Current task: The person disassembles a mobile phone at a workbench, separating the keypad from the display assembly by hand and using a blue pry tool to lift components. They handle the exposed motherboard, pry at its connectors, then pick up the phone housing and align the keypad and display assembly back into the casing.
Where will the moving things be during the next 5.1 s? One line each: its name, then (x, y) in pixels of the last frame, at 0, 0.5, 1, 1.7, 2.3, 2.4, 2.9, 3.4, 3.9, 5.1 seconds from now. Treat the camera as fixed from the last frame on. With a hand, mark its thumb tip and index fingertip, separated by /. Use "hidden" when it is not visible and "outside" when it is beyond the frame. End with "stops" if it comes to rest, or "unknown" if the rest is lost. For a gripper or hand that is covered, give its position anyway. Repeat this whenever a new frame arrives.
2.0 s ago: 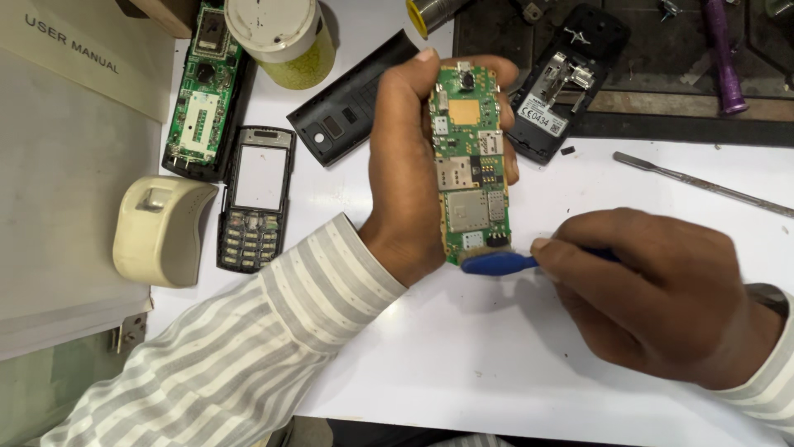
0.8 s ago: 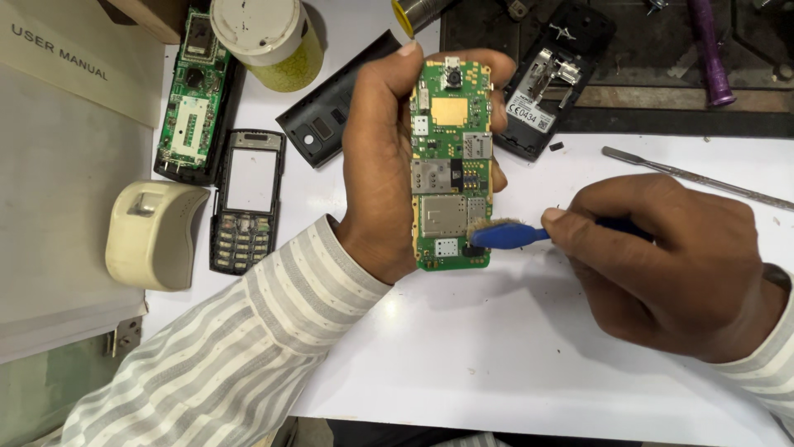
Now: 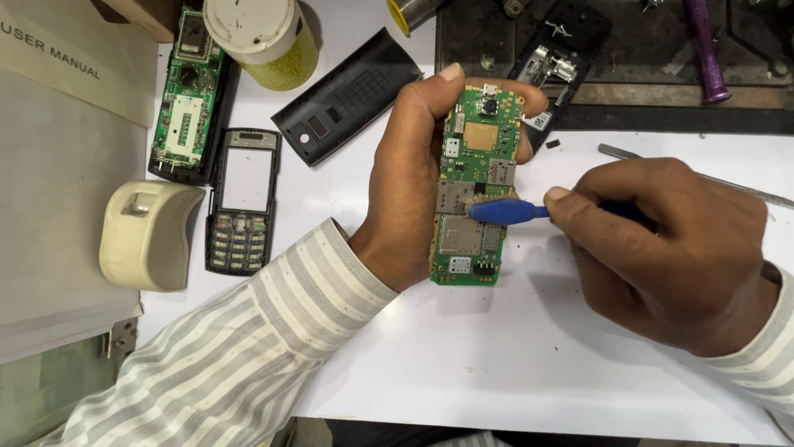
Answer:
green phone motherboard: (475, 185) (483, 199) (472, 189) (479, 200) (474, 198) (472, 196) (465, 189) (470, 192) (466, 185) (474, 201)
blue cleaning brush: (579, 211) (567, 222) (572, 219) (589, 200) (573, 227) (569, 232) (562, 256) (577, 219) (596, 205) (605, 197)
left hand: (443, 73)/(536, 101) (456, 88)/(543, 120) (444, 71)/(540, 102) (458, 81)/(549, 119) (448, 84)/(538, 114) (445, 83)/(535, 112) (432, 76)/(526, 97) (444, 77)/(532, 105) (440, 76)/(524, 102) (458, 84)/(541, 121)
right hand: (568, 217)/(554, 205) (560, 229)/(539, 216) (564, 226)/(544, 214) (583, 202)/(571, 193) (553, 233)/(548, 215) (550, 237)/(545, 218) (544, 270)/(534, 246) (546, 223)/(553, 212) (557, 211)/(552, 195) (578, 197)/(567, 176)

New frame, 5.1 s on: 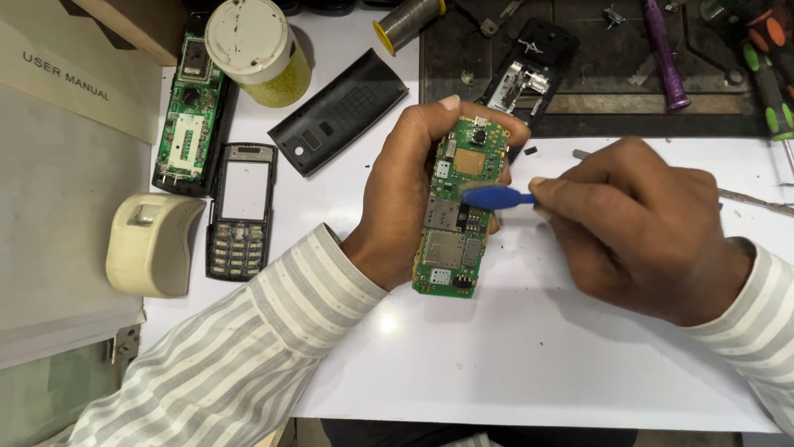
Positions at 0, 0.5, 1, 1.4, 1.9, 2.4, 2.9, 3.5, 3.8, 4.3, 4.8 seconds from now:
green phone motherboard: (460, 207) (463, 207) (462, 211) (472, 219) (479, 217) (480, 212) (481, 224) (486, 228) (485, 223) (463, 209) (484, 233)
blue cleaning brush: (583, 201) (612, 153) (603, 166) (566, 213) (570, 195) (586, 185) (590, 194) (608, 172) (606, 165) (614, 155) (603, 168)
left hand: (441, 99)/(520, 131) (446, 92)/(531, 132) (442, 100)/(534, 130) (459, 112)/(544, 145) (452, 97)/(549, 156) (452, 81)/(553, 129) (469, 89)/(555, 139) (474, 91)/(559, 154) (466, 87)/(558, 142) (429, 80)/(531, 107) (462, 97)/(563, 151)
right hand: (559, 202)/(546, 182) (584, 160)/(588, 149) (573, 166)/(577, 157) (549, 223)/(530, 203) (559, 199)/(537, 182) (562, 184)/(552, 173) (575, 195)/(558, 179) (576, 161)/(585, 155) (572, 159)/(582, 152) (584, 152)/(589, 143) (565, 161)/(575, 154)

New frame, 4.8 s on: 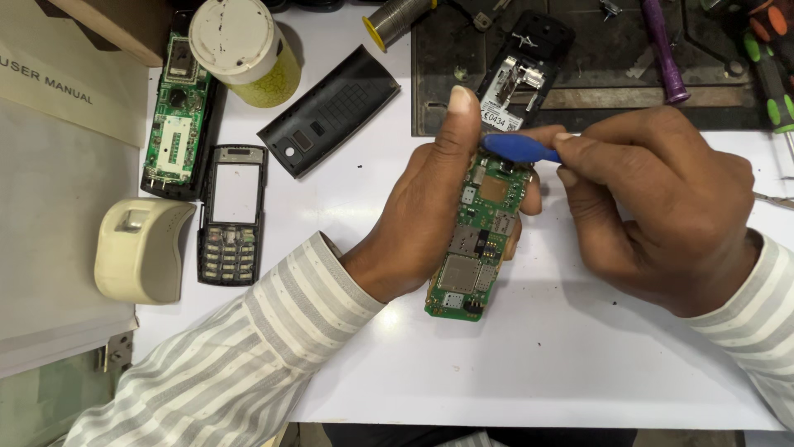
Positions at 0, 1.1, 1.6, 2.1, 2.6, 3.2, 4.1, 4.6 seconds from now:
green phone motherboard: (479, 232) (464, 218) (461, 212) (476, 225) (454, 206) (467, 217) (456, 210) (460, 214)
blue cleaning brush: (599, 165) (608, 162) (584, 195) (583, 186) (584, 201) (589, 175) (592, 193) (607, 150)
left hand: (454, 94)/(559, 147) (425, 64)/(539, 113) (415, 62)/(530, 107) (443, 79)/(554, 138) (404, 62)/(519, 109) (426, 67)/(534, 128) (416, 63)/(524, 114) (429, 67)/(529, 111)
right hand: (561, 158)/(571, 151) (575, 157)/(583, 152) (559, 197)/(549, 179) (560, 182)/(546, 169) (556, 206)/(537, 188) (563, 177)/(554, 159) (560, 192)/(544, 177) (579, 151)/(579, 139)

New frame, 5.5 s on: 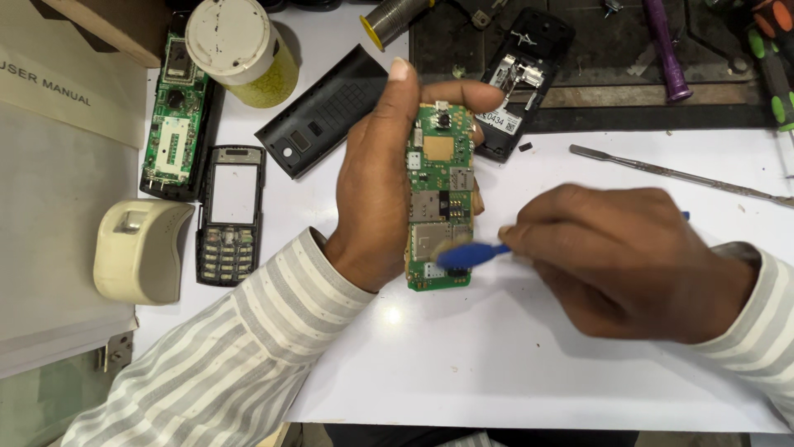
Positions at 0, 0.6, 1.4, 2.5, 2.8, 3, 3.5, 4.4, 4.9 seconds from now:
green phone motherboard: (440, 197) (435, 202) (516, 185) (554, 146) (559, 142) (560, 140) (618, 73) (638, 41) (646, 33)
blue cleaning brush: (562, 237) (716, 67) outside stops
black phone housing with white label: (520, 82) (520, 82) (520, 82) (520, 82) (520, 82) (520, 82) (520, 82) (516, 109) (510, 132)
left hand: (387, 68)/(491, 104) (391, 95)/(493, 98) (455, 99)/(510, 81) (497, 171)/(490, 65) (508, 177)/(502, 88) (500, 176)/(491, 76) (529, 171)/(473, 81) (500, 165)/(476, 134) (491, 187)/(470, 160)
right hand: (532, 253)/(515, 237) (708, 86)/(707, 67) (690, 89)/(700, 62) (563, 209)/(596, 126) (563, 207)/(605, 124) (570, 199)/(613, 118) (607, 130)/(660, 69) (627, 94)/(673, 48) (634, 90)/(679, 43)

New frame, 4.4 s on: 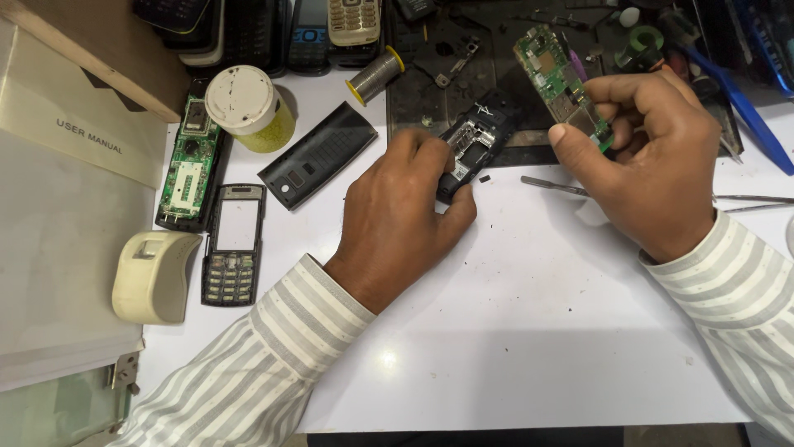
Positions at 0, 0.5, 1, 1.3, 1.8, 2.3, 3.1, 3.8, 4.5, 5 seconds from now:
green phone motherboard: (562, 93) (567, 88) (566, 88) (565, 87) (565, 87) (575, 82) (566, 87) (557, 89) (547, 99) (538, 97)
black phone housing with white label: (470, 147) (464, 163) (489, 205) (482, 172) (465, 160) (501, 220) (486, 259) stops
left hand: (463, 194)/(441, 168) (455, 211)/(436, 189) (468, 250)/(458, 218) (453, 213)/(439, 203) (428, 172)/(415, 178) (454, 242)/(450, 221) (468, 191)/(480, 174) (500, 131)/(508, 114) (523, 260)/(508, 228) (518, 237)/(505, 229)
right hand: (560, 133)/(589, 98) (565, 130)/(593, 95) (562, 128)/(591, 94) (562, 130)/(591, 94) (564, 130)/(593, 94) (573, 123)/(603, 89) (561, 126)/(590, 92) (552, 131)/(584, 95) (542, 135)/(576, 94) (535, 130)/(564, 89)

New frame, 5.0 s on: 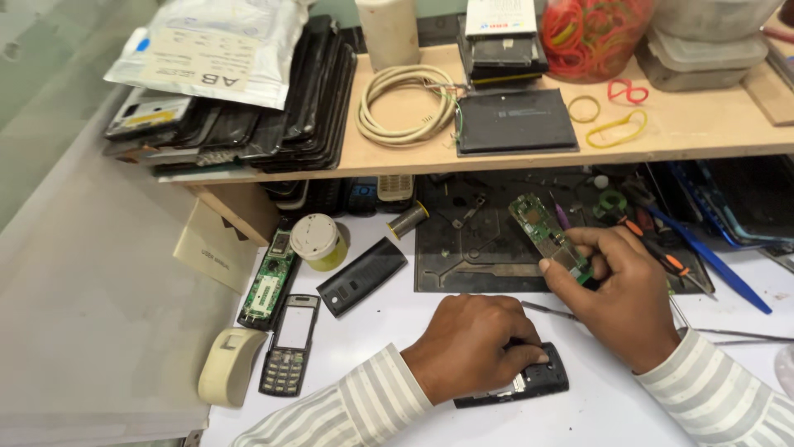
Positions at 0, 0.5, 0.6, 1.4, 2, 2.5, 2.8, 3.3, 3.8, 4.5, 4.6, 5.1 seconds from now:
left hand: (539, 361)/(528, 353) (544, 352)/(529, 347) (545, 350)/(529, 347) (496, 273)/(487, 274) (488, 265)/(481, 266) (484, 264)/(479, 261) (472, 263)/(464, 262) (438, 242)/(430, 244) (425, 264)/(416, 263) (433, 259)/(428, 257) (432, 252)/(429, 250) (507, 331)/(511, 318)

